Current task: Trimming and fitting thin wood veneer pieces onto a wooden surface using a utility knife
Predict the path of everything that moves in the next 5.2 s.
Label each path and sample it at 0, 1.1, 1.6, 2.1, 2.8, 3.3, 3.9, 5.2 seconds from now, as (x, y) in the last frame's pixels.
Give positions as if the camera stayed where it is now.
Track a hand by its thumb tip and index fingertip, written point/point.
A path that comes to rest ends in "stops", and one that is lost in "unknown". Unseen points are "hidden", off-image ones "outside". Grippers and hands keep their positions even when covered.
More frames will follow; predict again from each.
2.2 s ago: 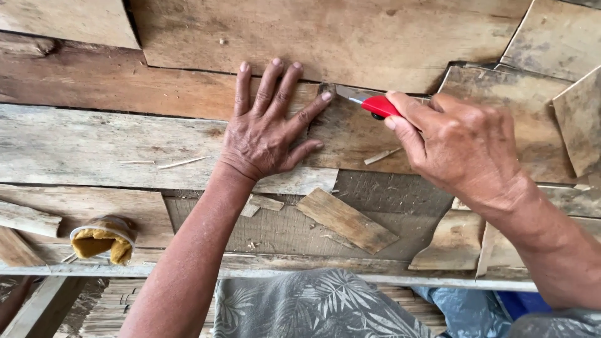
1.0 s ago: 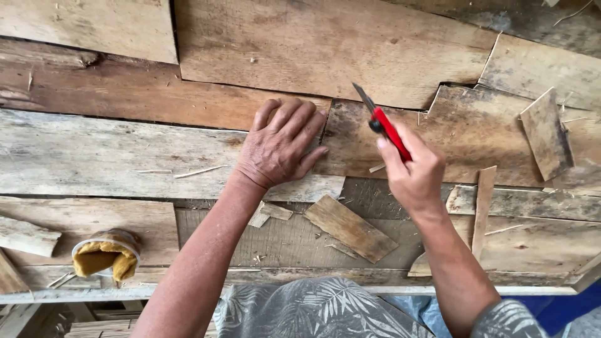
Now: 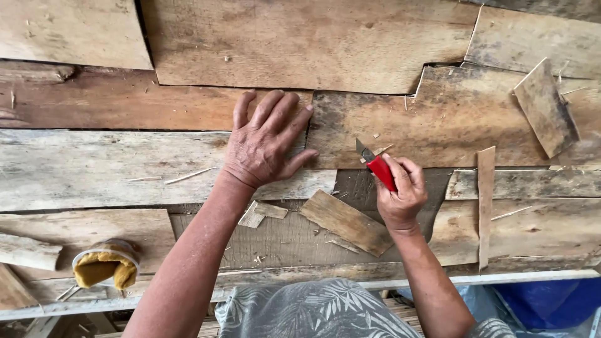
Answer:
red utility knife: (378, 168) (383, 161) (385, 160) (386, 155) (348, 180) (345, 180) (361, 179) (346, 183)
left hand: (321, 150)/(311, 108) (323, 143)/(315, 90) (322, 148)/(321, 93) (320, 169)/(327, 105) (317, 165)/(333, 114) (315, 164)/(333, 119) (315, 166)/(330, 125) (319, 162)/(333, 121)
right hand: (373, 167)/(386, 155) (373, 165)/(390, 150) (371, 164)/(389, 154) (368, 165)/(389, 152) (362, 190)/(348, 175) (363, 188)/(346, 175) (395, 186)/(364, 173) (363, 194)/(347, 179)

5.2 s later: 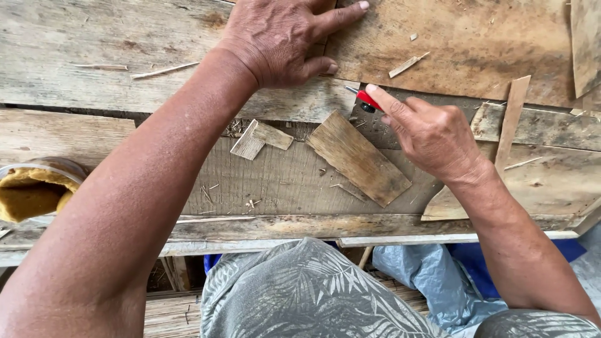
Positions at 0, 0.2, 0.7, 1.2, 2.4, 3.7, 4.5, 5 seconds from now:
red utility knife: (367, 99) (364, 97) (372, 99) (400, 115) (365, 143) (367, 143) (354, 146) (368, 139)
left hand: (336, 70)/(362, 6) (336, 71)/(362, 8) (335, 71)/(361, 10) (336, 73)/(363, 8) (336, 88)/(373, 4) (335, 86)/(374, 0) (330, 87)/(370, 8) (328, 97)/(369, 12)
right hand: (385, 116)/(371, 90) (384, 111)/(368, 87) (403, 112)/(379, 89) (425, 121)/(406, 97) (363, 152)/(374, 124) (366, 153)/(374, 125) (358, 158)/(363, 130) (367, 150)/(375, 124)

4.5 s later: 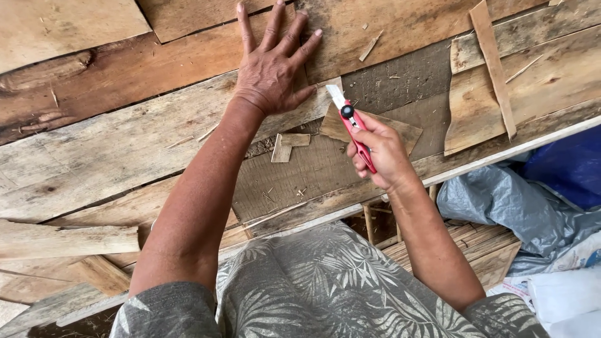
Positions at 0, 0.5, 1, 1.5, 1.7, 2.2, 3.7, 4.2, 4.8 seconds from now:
red utility knife: (352, 124) (361, 114) (365, 111) (371, 109) (371, 108) (367, 110) (370, 56) (356, 51) (352, 59)
left hand: (318, 92)/(321, 30) (319, 99)/(323, 32) (317, 98)/(325, 39) (313, 96)/(326, 43) (313, 97)/(326, 42) (313, 96)/(326, 42) (295, 263)/(295, 258) (308, 271)/(304, 260) (350, 158)/(336, 134)
right hand: (357, 132)/(355, 109) (362, 123)/(363, 100) (367, 121)/(367, 100) (375, 117)/(369, 99) (376, 116)/(369, 98) (373, 119)/(367, 99) (376, 58)/(379, 47) (359, 54)/(366, 48) (355, 61)/(365, 52)

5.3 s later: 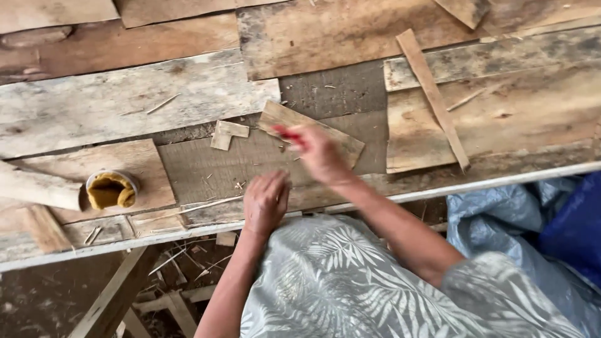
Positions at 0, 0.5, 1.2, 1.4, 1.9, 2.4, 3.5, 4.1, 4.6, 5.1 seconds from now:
red utility knife: (290, 137) (332, 139) (313, 105) (290, 110) (290, 101) (311, 109) (318, 115) (302, 102) (282, 110) (283, 128)
rectangular tan veneer piece: (312, 135) (301, 136) (372, 60) stops
left hand: (288, 184)/(287, 175) (276, 132)/(256, 116) (276, 100)/(259, 69) (276, 99)/(258, 68) (274, 106)/(264, 80) (268, 102)/(262, 88) (268, 103)/(262, 88) (265, 102)/(270, 85) (265, 99)/(269, 83) (272, 100)/(272, 81)
right hand: (284, 152)/(284, 135) (333, 147)/(341, 143) (322, 126)/(323, 108) (301, 135)/(300, 108) (293, 121)/(299, 105) (316, 131)/(323, 105) (301, 66)/(305, 78) (310, 123)/(310, 101) (289, 135)/(290, 106) (286, 154)/(292, 127)

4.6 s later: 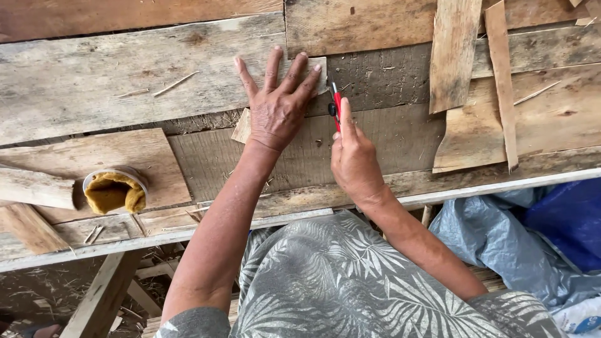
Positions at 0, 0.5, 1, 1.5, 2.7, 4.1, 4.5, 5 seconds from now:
red utility knife: (336, 106) (332, 126) (431, 133) (466, 80) (479, 34) (520, 32) (524, 33) (498, 34)
rectangular tan veneer piece: (454, 49) (454, 49) (454, 49) (469, 26) (419, 65) (424, 61) (429, 63) (416, 53)
left hand: (312, 87)/(320, 67) (317, 87)/(322, 64) (348, 113)/(346, 79) (390, 132)/(391, 95) (347, 86)/(346, 64) (343, 85)/(328, 58) (355, 75)/(334, 42) (336, 62)/(319, 35)
right hand: (340, 135)/(347, 101) (333, 156)/(343, 125) (418, 139)/(430, 129) (451, 93)/(468, 89) (463, 57)/(476, 42) (479, 59)/(496, 46) (478, 62)/(493, 51) (471, 56)/(484, 43)

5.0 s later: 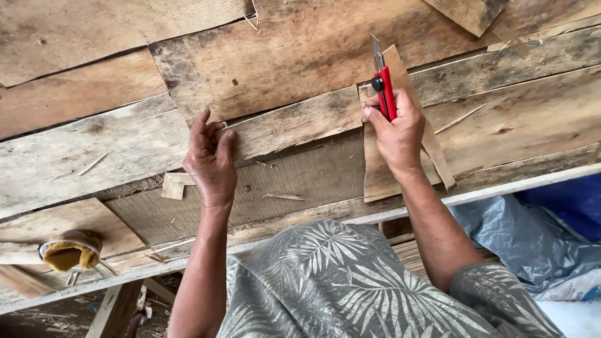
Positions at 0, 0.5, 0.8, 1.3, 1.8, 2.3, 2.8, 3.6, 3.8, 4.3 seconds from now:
red utility knife: (384, 86) (378, 90) (376, 90) (372, 93) (376, 91) (376, 86) stops
rectangular tan veneer piece: (293, 124) (292, 122) (294, 123) (290, 131) (294, 128) (295, 126) (290, 130) (282, 137) stops
left hand: (231, 129)/(206, 110) (231, 127)/(210, 106) (234, 127)/(223, 114) (253, 147)/(221, 119) (248, 155)/(235, 128) (247, 153)/(233, 121) (224, 135)/(219, 133) (232, 154)/(214, 134) (235, 155)/(216, 131) (230, 152)/(216, 132)
right hand: (366, 105)/(373, 95) (364, 110)/(374, 99) (362, 111)/(373, 99) (356, 113)/(371, 102) (359, 112)/(373, 101) (356, 108)/(372, 99) stops

